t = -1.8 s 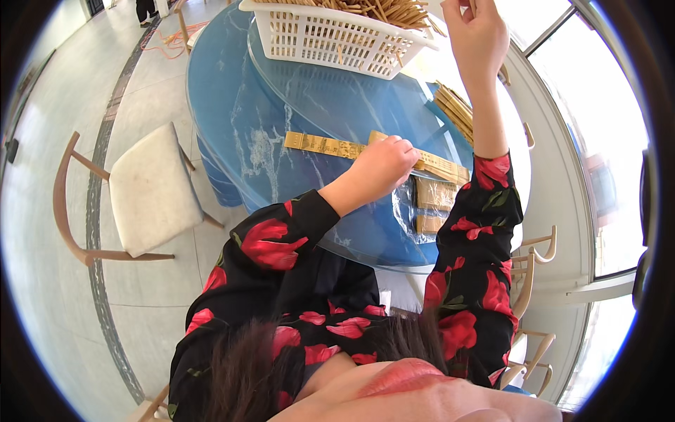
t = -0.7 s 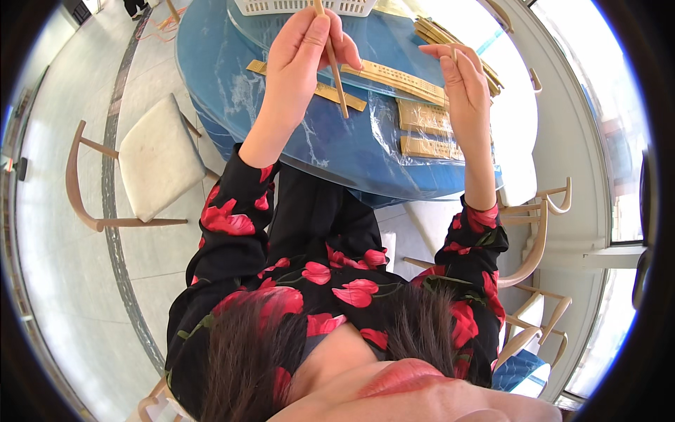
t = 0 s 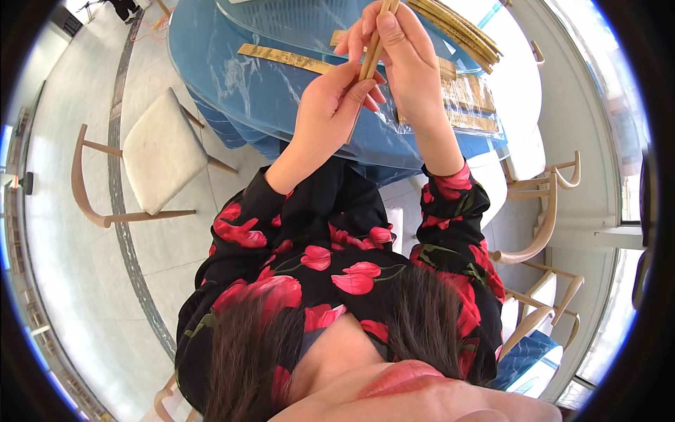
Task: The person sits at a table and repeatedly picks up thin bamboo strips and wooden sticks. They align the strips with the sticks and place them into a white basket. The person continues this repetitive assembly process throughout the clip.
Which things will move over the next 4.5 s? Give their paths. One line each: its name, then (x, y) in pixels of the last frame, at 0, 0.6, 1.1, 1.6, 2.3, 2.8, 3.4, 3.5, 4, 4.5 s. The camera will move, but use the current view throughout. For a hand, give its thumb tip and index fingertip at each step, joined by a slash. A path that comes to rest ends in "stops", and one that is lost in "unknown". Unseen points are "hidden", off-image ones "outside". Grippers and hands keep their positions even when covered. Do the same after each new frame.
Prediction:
gold paper chopstick sleeve: (296, 60) (291, 58) (301, 55) (297, 68) (301, 70) (314, 80) (324, 77) (325, 78) (315, 83) (306, 72)
pair of wooden chopsticks: (371, 58) (420, 61) (382, 157) (374, 164) (367, 170) (363, 181) (363, 184) (363, 184) (357, 181) (339, 172)
left hand: (369, 81)/(379, 86) (334, 80)/(339, 66) (318, 79)/(325, 75) (307, 95)/(313, 91) (305, 110)/(307, 100) (315, 135)/(308, 125) (312, 130)/(310, 122) (312, 130)/(311, 123) (322, 136)/(318, 128) (314, 80)/(329, 96)
right hand: (386, 15)/(358, 24) (430, 40)/(407, 68) (371, 119)/(368, 142) (353, 129)/(328, 135) (346, 132)/(324, 114) (340, 146)/(326, 125) (339, 154)/(330, 128) (339, 156)/(330, 129) (340, 145)/(330, 124) (333, 137)/(319, 150)

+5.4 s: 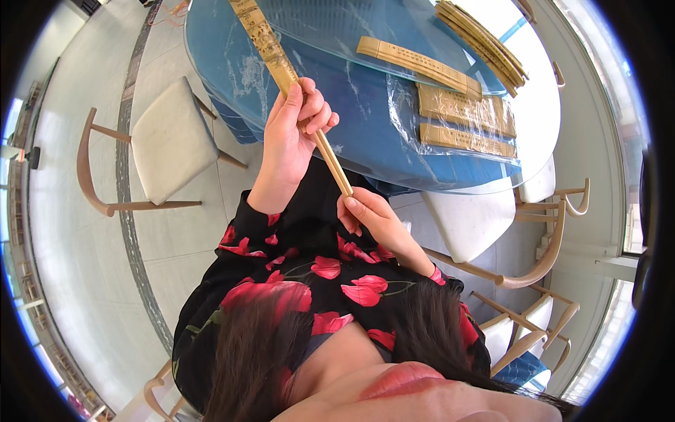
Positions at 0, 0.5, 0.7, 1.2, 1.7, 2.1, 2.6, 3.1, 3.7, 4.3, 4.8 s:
gold paper chopstick sleeve: (269, 49) (307, 55) (310, 56) (300, 52) (335, 122) (316, 130) (447, 26) (474, 41) hidden hidden hidden
pair of wooden chopsticks: (323, 146) (340, 162) hidden hidden hidden hidden hidden hidden hidden hidden hidden
gold paper chopstick sleeve: (422, 63) (422, 63) (422, 63) (422, 63) (422, 63) (422, 63) (422, 63) (422, 63) (403, 55) (398, 40) (391, 56)
left hand: (293, 81)/(312, 92) (329, 111)/(347, 125) (337, 126)/(349, 141) (339, 120)/(356, 131) (388, 124)/(396, 116) (366, 152)/(374, 159) (364, 157)/(374, 164) (379, 78)/(388, 70) (377, 46)/(379, 42) (367, 32)/(369, 28) (348, 37)/(358, 31)
right hand: (347, 198)/(341, 215) (344, 173)/(339, 196) (342, 164)/(337, 187) (383, 128)/(385, 124) (395, 83)/(385, 77) (368, 101)/(358, 93) (466, 43)/(464, 22) (480, 57)/(480, 48) (424, 64)/(425, 59) (420, 62)/(422, 46) (395, 60)/(399, 71)

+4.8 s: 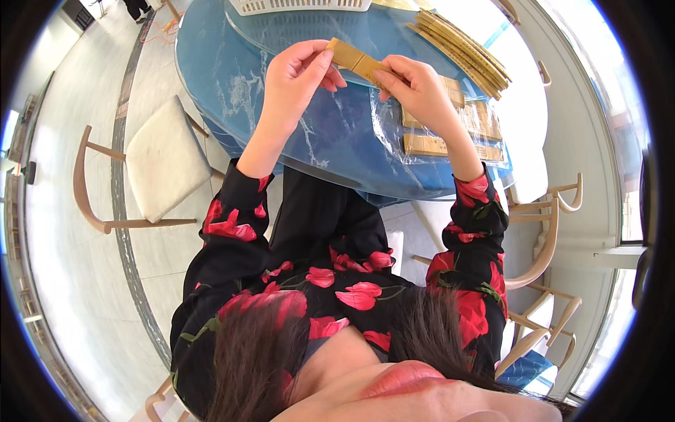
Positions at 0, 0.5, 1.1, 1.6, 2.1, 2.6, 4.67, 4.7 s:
gold paper chopstick sleeve: (371, 70) (360, 84) (344, 54) (331, 101) (295, 85) (295, 97) (287, 114) (287, 114)
left hand: (329, 53)/(339, 46) (326, 75)/(333, 72) (353, 50)/(339, 35) (327, 95)/(329, 98) (347, 111)/(360, 87) (347, 118)/(357, 101) (357, 128)/(357, 107) (357, 128)/(357, 106)
right hand: (377, 73)/(382, 84) (371, 92)/(370, 94) (384, 39)/(378, 36) (374, 97)/(365, 97) (363, 103)/(364, 108) (360, 112)/(361, 115) outside outside

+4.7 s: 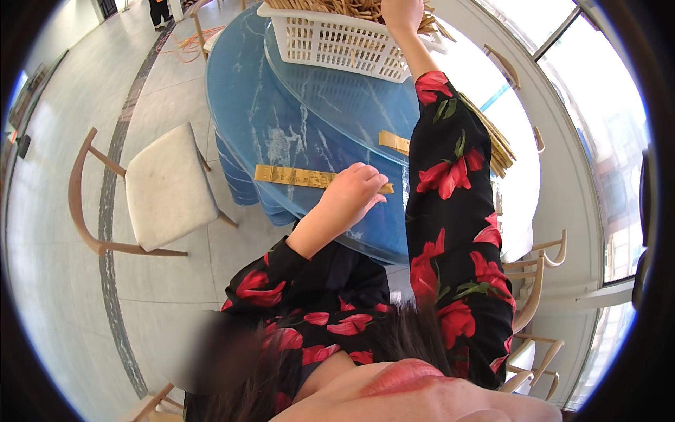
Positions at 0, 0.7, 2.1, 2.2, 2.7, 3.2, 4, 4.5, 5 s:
gold paper chopstick sleeve: (322, 179) (320, 180) (317, 179) (325, 180) (318, 177) (315, 177) (316, 178) (323, 151) (310, 97)
pair of wooden chopsticks: hidden hidden (438, 38) (479, 74) (443, 111) (453, 176) (431, 189) (439, 206) (361, 157)
left hand: (381, 200)/(385, 181) (380, 199)/(384, 180) (377, 194)/(380, 176) (384, 197)/(388, 178) (379, 191)/(382, 173) (378, 182)/(379, 163) (376, 189)/(381, 169) (328, 180)/(350, 185) (324, 106)/(358, 100)
right hand: outside outside outside (547, 9)/(526, 17) (489, 52)/(467, 71) (419, 170)/(419, 161) (387, 185)/(387, 166) (387, 182)/(379, 161) (355, 160)/(374, 124)

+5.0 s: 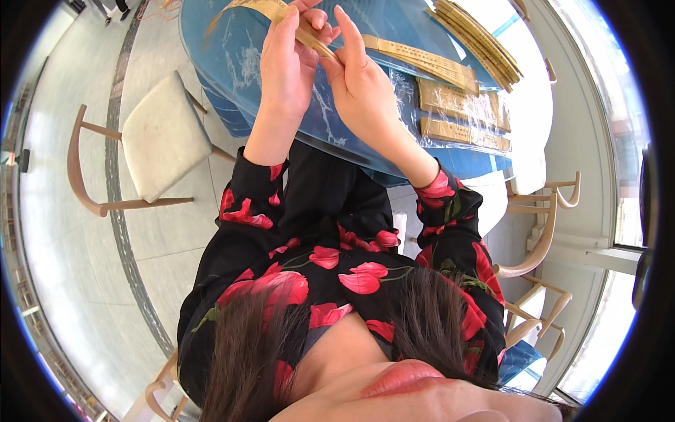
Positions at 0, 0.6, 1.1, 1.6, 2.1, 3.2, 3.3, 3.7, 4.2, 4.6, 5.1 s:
gold paper chopstick sleeve: (264, 5) outside (354, 4) (288, 17) (273, 24) (316, 82) (373, 40) (485, 42) (482, 35) hidden hidden
pair of wooden chopsticks: (329, 55) (368, 29) (378, 84) (328, 117) (321, 134) hidden hidden hidden hidden hidden hidden
gold paper chopstick sleeve: (420, 58) (420, 58) (420, 58) (420, 58) (420, 58) (420, 58) (420, 58) (420, 58) (446, 61) (423, 7) (332, 27)
left hand: (279, 10)/(319, 1) (343, 1)/outside (359, 49)/(360, 50) (285, 12)/(324, 7) (272, 34)/(307, 36) (371, 111)/(389, 106) (365, 113)/(375, 105) (380, 113)/(385, 109) (399, 54)/(401, 48) (382, 21)/(380, 17) (317, 37)/(314, 33)
right hand: (323, 60)/(338, 20) (344, 32)/outside (373, 110)/(368, 118) (332, 127)/(331, 155) (330, 169)/(324, 185) (402, 117)/(386, 122) (448, 98)/(433, 99) (507, 73)/(506, 74) (502, 72)/(507, 72) (503, 70)/(501, 64) (353, 77)/(349, 85)

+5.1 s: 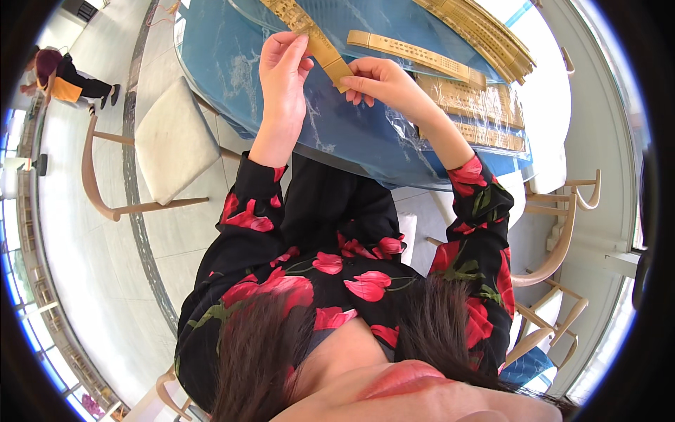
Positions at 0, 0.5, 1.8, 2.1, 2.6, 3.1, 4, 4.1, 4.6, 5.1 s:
gold paper chopstick sleeve: (304, 28) (308, 54) (302, 63) (300, 69) (295, 83) stops
left hand: (301, 38)/(297, 34) (331, 66)/(330, 63) (357, 78)/(365, 64) (359, 84)/(364, 70) (356, 88)/(358, 74) (356, 85)/(359, 71) (361, 90)/(363, 75) stops
right hand: (342, 77)/(341, 85) (357, 78)/(348, 84) (369, 76)/(372, 81) (366, 79)/(372, 84) (367, 79)/(371, 83) outside unknown

